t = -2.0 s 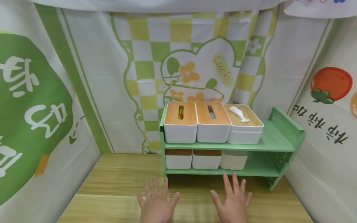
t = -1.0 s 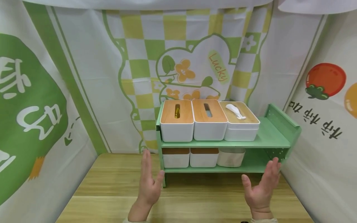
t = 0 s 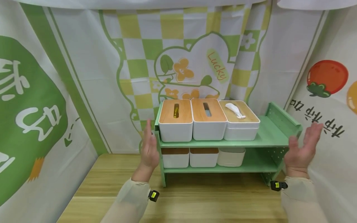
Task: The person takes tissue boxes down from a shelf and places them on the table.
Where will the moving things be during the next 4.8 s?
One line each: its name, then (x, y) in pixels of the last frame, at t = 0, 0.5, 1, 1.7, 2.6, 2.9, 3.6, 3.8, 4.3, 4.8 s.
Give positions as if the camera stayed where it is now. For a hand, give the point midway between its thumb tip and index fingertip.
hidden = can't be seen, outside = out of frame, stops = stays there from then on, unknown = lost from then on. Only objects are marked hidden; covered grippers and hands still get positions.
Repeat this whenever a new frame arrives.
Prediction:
green two-tier shelf: (223, 146) (223, 145) (222, 144) (218, 145) (206, 147) (202, 148) (197, 149) (195, 149) (191, 149) (190, 149)
left hand: (147, 127) (151, 123) (151, 123) (145, 124) (131, 125) (128, 126) unknown
right hand: (298, 128) (293, 121) (287, 121) (280, 122) (265, 126) (262, 127) (256, 127) (254, 128) (250, 128) (247, 128)

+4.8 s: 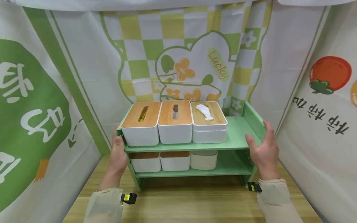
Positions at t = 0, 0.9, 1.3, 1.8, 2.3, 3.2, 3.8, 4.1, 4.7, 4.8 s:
left hand: (115, 129) (115, 128) (115, 129) (115, 129) (115, 126) (119, 121) stops

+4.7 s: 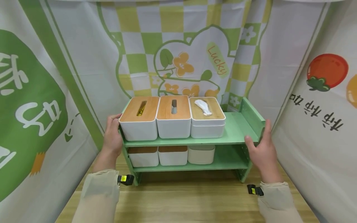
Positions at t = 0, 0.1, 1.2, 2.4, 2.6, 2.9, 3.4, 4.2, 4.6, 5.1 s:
white bamboo-lid box with tissue sticking out: (207, 116) (207, 116) (207, 116) (207, 116) (207, 116) (207, 116) (210, 119) (210, 119) (211, 119) (220, 120)
right hand: (251, 127) (251, 128) (241, 134) (211, 122) (208, 121) (207, 123) (210, 126) (196, 126) (197, 126) (207, 127)

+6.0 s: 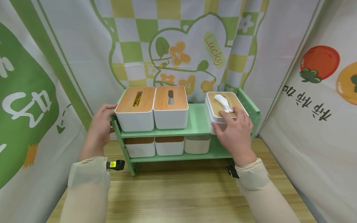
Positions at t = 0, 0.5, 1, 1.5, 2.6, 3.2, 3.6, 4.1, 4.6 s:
white bamboo-lid box with tissue sticking out: (225, 113) (228, 114) (228, 115) (229, 116) (233, 118) (233, 118) (233, 120) stops
right hand: (211, 118) (214, 119) (215, 120) (216, 121) (244, 120) (246, 120) (247, 119) (246, 122) (243, 116)

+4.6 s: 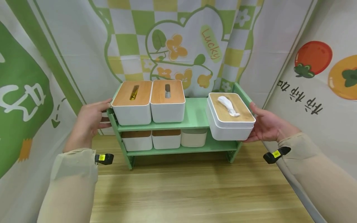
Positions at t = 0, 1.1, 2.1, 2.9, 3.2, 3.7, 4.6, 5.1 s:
white bamboo-lid box with tissue sticking out: (230, 116) (229, 120) (223, 140) (207, 173) (204, 181) (199, 184) stops
right hand: (239, 110) (235, 121) (231, 144) (214, 176) (209, 184) (203, 189) (205, 185) (188, 187)

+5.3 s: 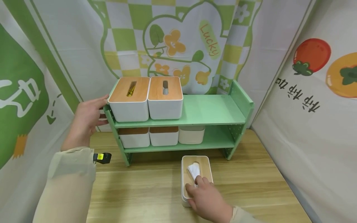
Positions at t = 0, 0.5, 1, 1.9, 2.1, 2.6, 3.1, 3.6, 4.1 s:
white bamboo-lid box with tissue sticking out: (197, 180) (198, 181) (204, 180) (224, 177) (229, 177) (239, 177) (249, 175) (260, 174) (266, 173)
right hand: (183, 191) (185, 193) (192, 193) (214, 189) (218, 189) (224, 187) (235, 186) (245, 183) (255, 181)

